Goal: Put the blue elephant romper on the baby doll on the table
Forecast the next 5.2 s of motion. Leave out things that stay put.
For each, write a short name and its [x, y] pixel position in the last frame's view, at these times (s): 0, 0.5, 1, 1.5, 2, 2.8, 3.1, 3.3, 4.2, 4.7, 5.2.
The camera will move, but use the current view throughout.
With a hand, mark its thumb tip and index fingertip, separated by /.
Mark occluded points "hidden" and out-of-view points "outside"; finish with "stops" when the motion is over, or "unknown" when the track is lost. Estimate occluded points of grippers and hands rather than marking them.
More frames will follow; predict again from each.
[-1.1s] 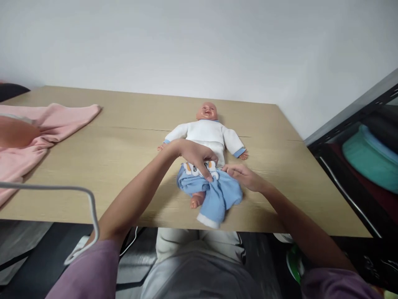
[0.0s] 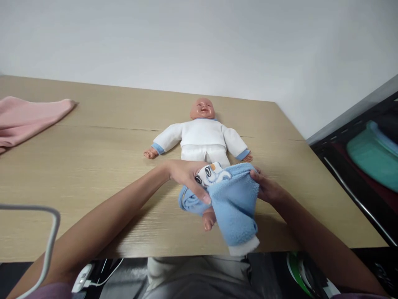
blue elephant romper: [223, 199] [218, 196] [218, 190] [218, 187] [217, 186] [218, 207] [220, 209] [219, 213] [216, 207] [210, 201] [208, 197]
left hand: [208, 208]/[214, 200] [219, 192]/[222, 185] [219, 196]/[221, 189] [213, 191]/[220, 180] [208, 194]/[216, 187] [222, 199]/[223, 183] [220, 206]/[222, 185] [219, 210]/[223, 186] [219, 206]/[224, 178] [221, 200]/[225, 166] [221, 203]/[219, 186]
right hand: [248, 174]/[235, 180] [242, 185]/[233, 183] [237, 202]/[222, 190] [241, 181]/[243, 191] [231, 188]/[226, 176] [237, 212]/[236, 207] [239, 214]/[236, 204] [236, 217]/[234, 201] [239, 207]/[243, 195] [235, 203]/[239, 189] [233, 203]/[233, 191]

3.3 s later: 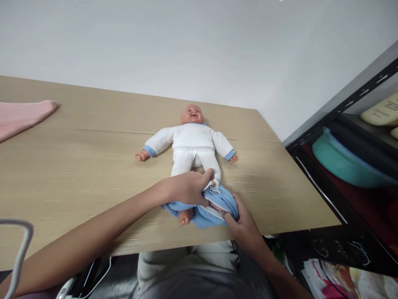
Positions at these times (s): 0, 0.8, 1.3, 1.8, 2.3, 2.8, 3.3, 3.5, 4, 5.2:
blue elephant romper: [208, 208] [206, 202] [200, 197] [198, 193] [194, 188] [197, 176] [200, 179] [198, 175] [195, 166] [198, 170]
baby doll in white top: [193, 149] [193, 149] [193, 149] [193, 149] [194, 148] [194, 148] [194, 148] [196, 149] [195, 153] [199, 158]
left hand: [208, 205]/[211, 183] [208, 199]/[213, 176] [209, 195]/[213, 166] [210, 196]/[208, 182] [183, 178]/[181, 175] [183, 160]/[183, 157] [188, 172]/[189, 167] [181, 153]/[179, 157] [179, 145]/[178, 148] [183, 142]/[182, 146]
right hand: [223, 210]/[222, 197] [226, 200]/[229, 190] [222, 197]/[226, 185] [221, 197]/[220, 187] [213, 169]/[217, 168] [212, 158]/[215, 158] [213, 156]/[212, 158] [214, 155]/[213, 158] [210, 146]/[212, 148] [208, 144]/[210, 145]

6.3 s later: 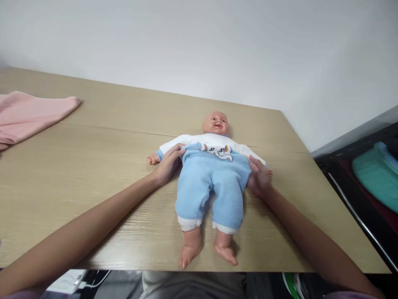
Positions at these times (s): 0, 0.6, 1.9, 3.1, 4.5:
left hand: [187, 148]/[183, 156] [190, 151]/[187, 156] [186, 155]/[189, 154] [173, 141]/[175, 145] [203, 133]/[201, 135]
right hand: [247, 155]/[238, 157] [241, 162]/[242, 161] [184, 148]/[176, 144] [193, 152]/[196, 149] [217, 138]/[225, 138]

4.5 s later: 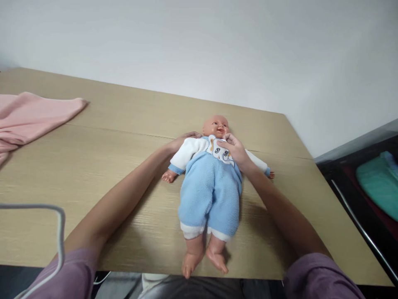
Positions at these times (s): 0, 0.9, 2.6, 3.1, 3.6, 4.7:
left hand: [205, 137]/[203, 139] [240, 153]/[239, 152] [230, 140]/[229, 140] [224, 142]/[225, 141] [228, 144]/[224, 140] [239, 163]/[232, 160]
right hand: [219, 143]/[227, 142] [261, 172]/[268, 163] unknown

